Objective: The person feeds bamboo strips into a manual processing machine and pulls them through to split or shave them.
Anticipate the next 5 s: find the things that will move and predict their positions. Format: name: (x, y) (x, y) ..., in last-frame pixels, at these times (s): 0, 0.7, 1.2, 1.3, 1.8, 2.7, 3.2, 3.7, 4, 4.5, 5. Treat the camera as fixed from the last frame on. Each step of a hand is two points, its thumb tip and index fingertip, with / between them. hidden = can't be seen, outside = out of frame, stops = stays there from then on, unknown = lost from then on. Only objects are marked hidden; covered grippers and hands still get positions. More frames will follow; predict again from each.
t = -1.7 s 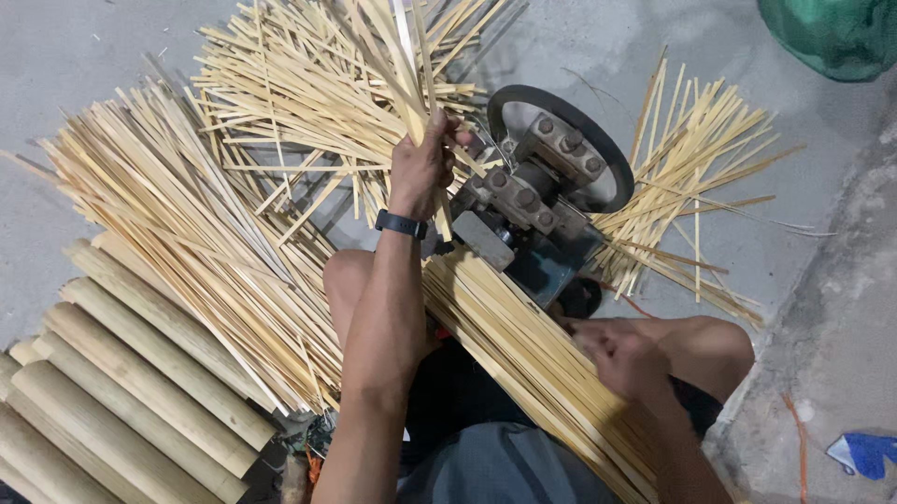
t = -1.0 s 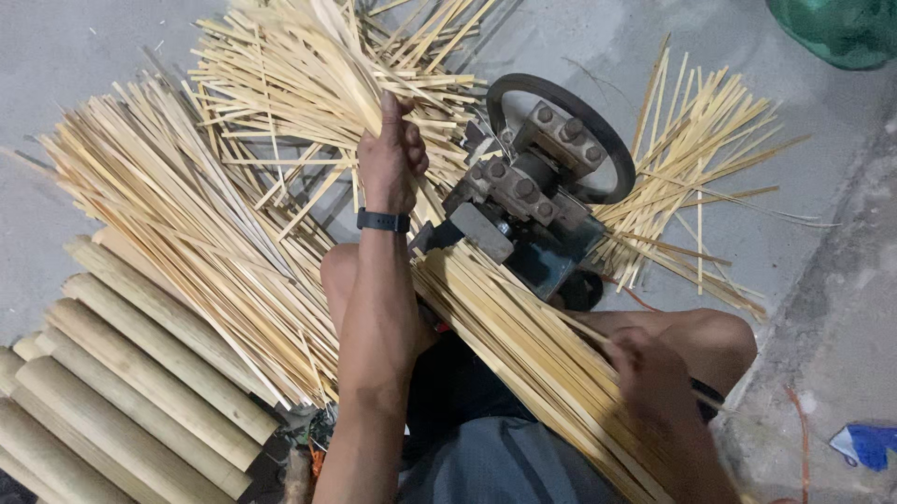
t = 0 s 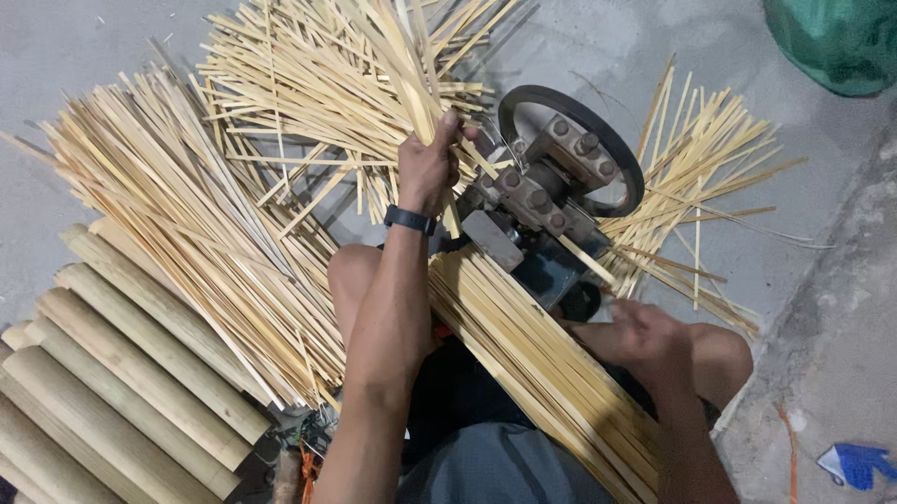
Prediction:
bunch of shaved bamboo strips: (404, 81) (370, 84) (367, 77) (368, 80) (389, 81) (315, 70) (310, 64) (505, 112) outside (803, 213) (870, 211)
thin bamboo strip: hidden (597, 378) (688, 352) (689, 339) (609, 279) hidden hidden hidden hidden hidden hidden
left hand: (452, 111)/(461, 127) (403, 97)/(422, 110) (399, 98)/(427, 109) (405, 102)/(429, 112) (453, 116)/(454, 132) (374, 104)/(402, 100) (368, 100)/(385, 118) (524, 219)/(529, 225) (727, 400)/(686, 381) (657, 450)/(644, 391) (642, 454)/(629, 425)
right hand: (614, 311)/(619, 300) (579, 380)/(587, 353) (666, 340)/(667, 336) (668, 320)/(670, 319) (633, 301)/(634, 294) (587, 360)/(588, 353) (590, 360)/(589, 355) (628, 347)/(632, 306) (789, 304)/(772, 267) (721, 241)/(712, 248) (589, 352)/(588, 341)

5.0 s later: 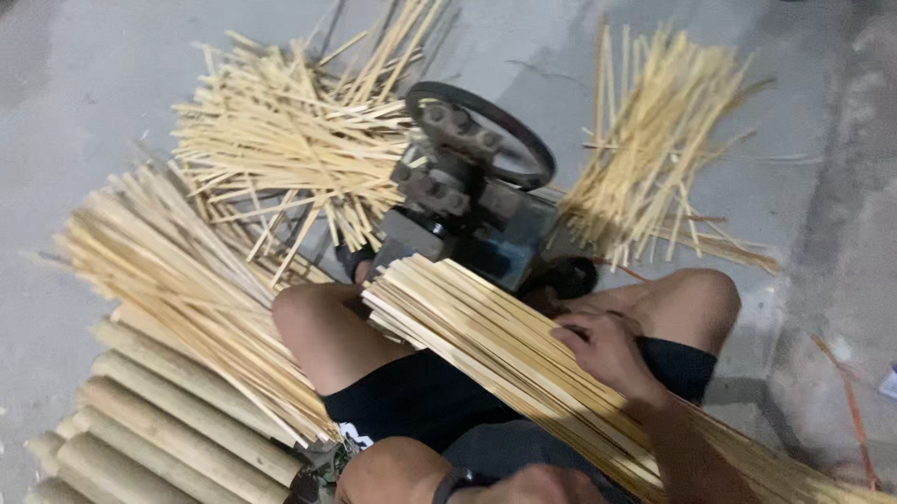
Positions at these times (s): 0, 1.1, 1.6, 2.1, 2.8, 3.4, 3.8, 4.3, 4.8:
thin bamboo strip: hidden (657, 285) (569, 264) hidden hidden hidden hidden hidden hidden
thin bamboo strip: hidden hidden hidden (608, 324) (561, 260) hidden hidden hidden hidden
thin bamboo strip: hidden hidden hidden hidden hidden (609, 340) (659, 297) (579, 273) (330, 129)
left hand: (508, 418)/(505, 394) (340, 147)/(352, 156) (342, 144)/(354, 148) (354, 141)/(363, 144) (354, 141)/(364, 144) (356, 141)/(361, 142) (356, 143)/(367, 145) (364, 144)/(381, 146) (363, 139)/(384, 151)
right hand: (550, 339)/(553, 329) (659, 283)/(662, 278) (599, 287)/(604, 280) (616, 326)/(616, 318) (591, 279)/(594, 272) (600, 334)/(604, 332) (657, 295)/(660, 296) (595, 284)/(602, 278) (565, 339)/(568, 330)

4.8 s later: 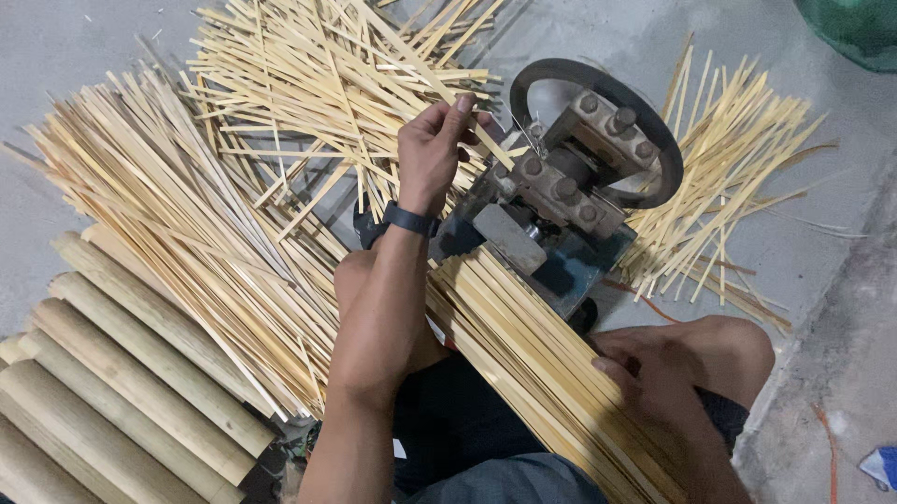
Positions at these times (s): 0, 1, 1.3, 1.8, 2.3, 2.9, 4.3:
bunch of shaved bamboo strips: hidden (383, 66) (376, 65) (389, 74) (416, 72) (370, 58) (379, 72)
thin bamboo strip: hidden (646, 363) (680, 351) (669, 306) (448, 100) hidden hidden
left hand: (466, 99)/(479, 118) (427, 88)/(442, 98) (412, 86)/(429, 86) (438, 92)/(442, 115) (457, 95)/(473, 101) (393, 79)/(411, 92) (416, 79)/(430, 107)
right hand: (610, 356)/(609, 347) (624, 360)/(640, 354) (682, 356)/(685, 350) (672, 311)/(679, 306) (636, 335)/(640, 324) (708, 321)/(712, 321) (700, 321)/(707, 324)

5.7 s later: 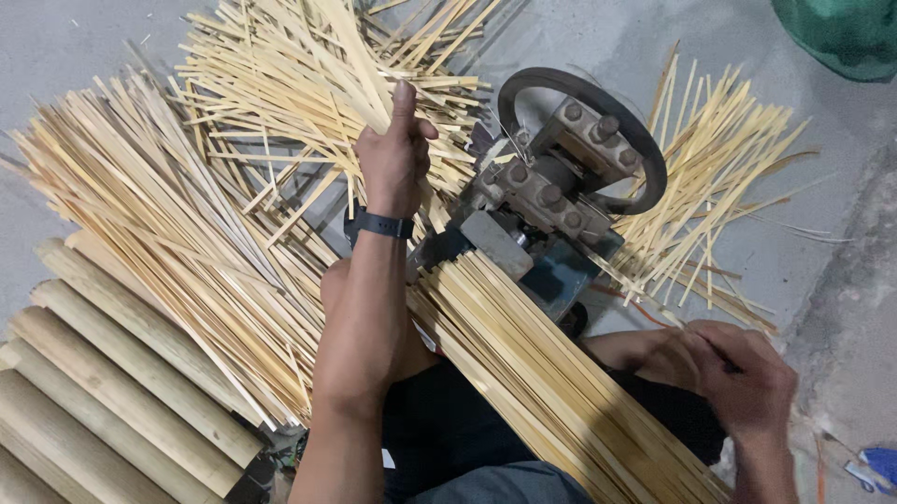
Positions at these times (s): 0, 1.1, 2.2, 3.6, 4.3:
bunch of shaved bamboo strips: (364, 73) (401, 71) (411, 77) stops
left hand: (402, 85)/(417, 108) (446, 96)/(460, 107) (454, 101)/(463, 125) (464, 98)/(471, 109) (458, 103)/(465, 117)
right hand: (692, 336)/(699, 328) (629, 362)/(638, 348) (715, 348)/(726, 344) (620, 369)/(625, 364) (716, 375)/(723, 362)

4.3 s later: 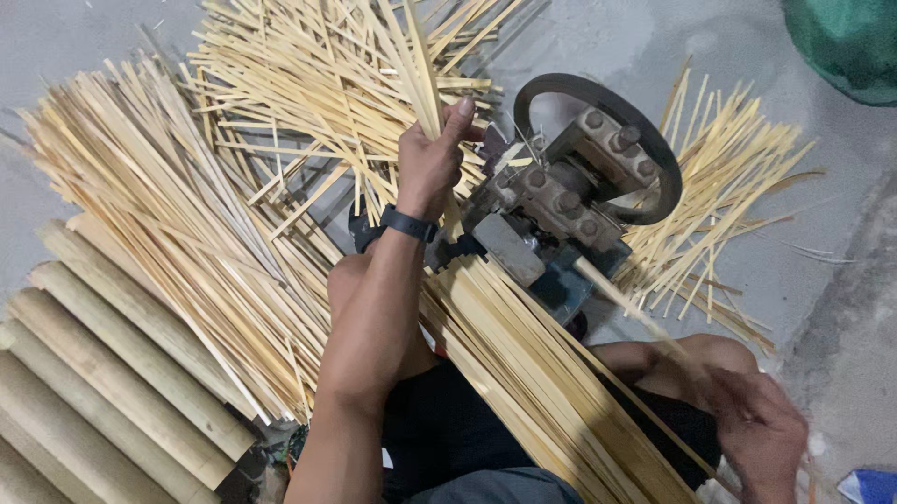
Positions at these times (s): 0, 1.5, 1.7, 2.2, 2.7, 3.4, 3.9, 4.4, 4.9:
bunch of shaved bamboo strips: (418, 77) (348, 69) (382, 66) (417, 72) (350, 66) (396, 68) (393, 70) (408, 70) (414, 72)
thin bamboo strip: hidden (704, 351) (664, 328) (494, 158) hidden hidden hidden hidden hidden
thin bamboo strip: hidden hidden hidden hidden (709, 360) (592, 255) hidden hidden hidden
thin bamboo strip: hidden hidden hidden hidden hidden hidden (722, 364) (655, 318) hidden
left hand: (469, 104)/(474, 119) (395, 81)/(417, 97) (435, 91)/(440, 112) (460, 100)/(475, 110) (384, 81)/(411, 98) (450, 92)/(456, 119) (448, 91)/(456, 114) (470, 104)/(474, 116) (468, 101)/(476, 118)
right hand: (706, 386)/(713, 373) (702, 358)/(706, 349) (660, 332)/(666, 317) (626, 368)/(632, 353) (711, 376)/(709, 364) (627, 345)/(633, 336) (721, 381)/(719, 367) (658, 328)/(664, 320) (600, 382)/(599, 374)

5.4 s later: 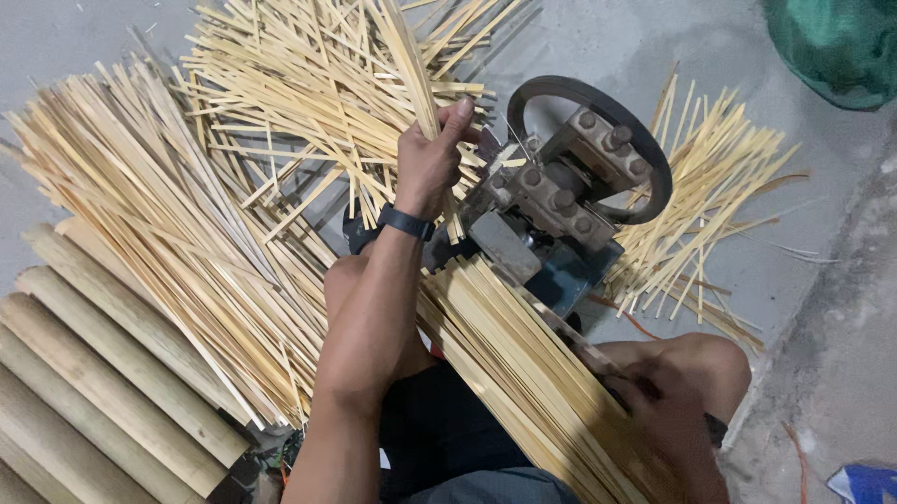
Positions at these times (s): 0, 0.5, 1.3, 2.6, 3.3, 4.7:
bunch of shaved bamboo strips: (412, 77) (407, 73) (410, 74) (408, 53) (313, 20) outside
thin bamboo strip: (638, 385) (680, 348) hidden hidden hidden hidden
left hand: (466, 104)/(473, 115) (464, 107)/(469, 119) (467, 112)/(471, 124) (464, 109)/(479, 126) (391, 71)/(414, 87) (416, 87)/(434, 103)
right hand: (615, 388)/(622, 391) (683, 354)/(687, 350) (598, 383)/(599, 379) (602, 356)/(604, 351) (608, 330)/(613, 321) (647, 323)/(651, 314)

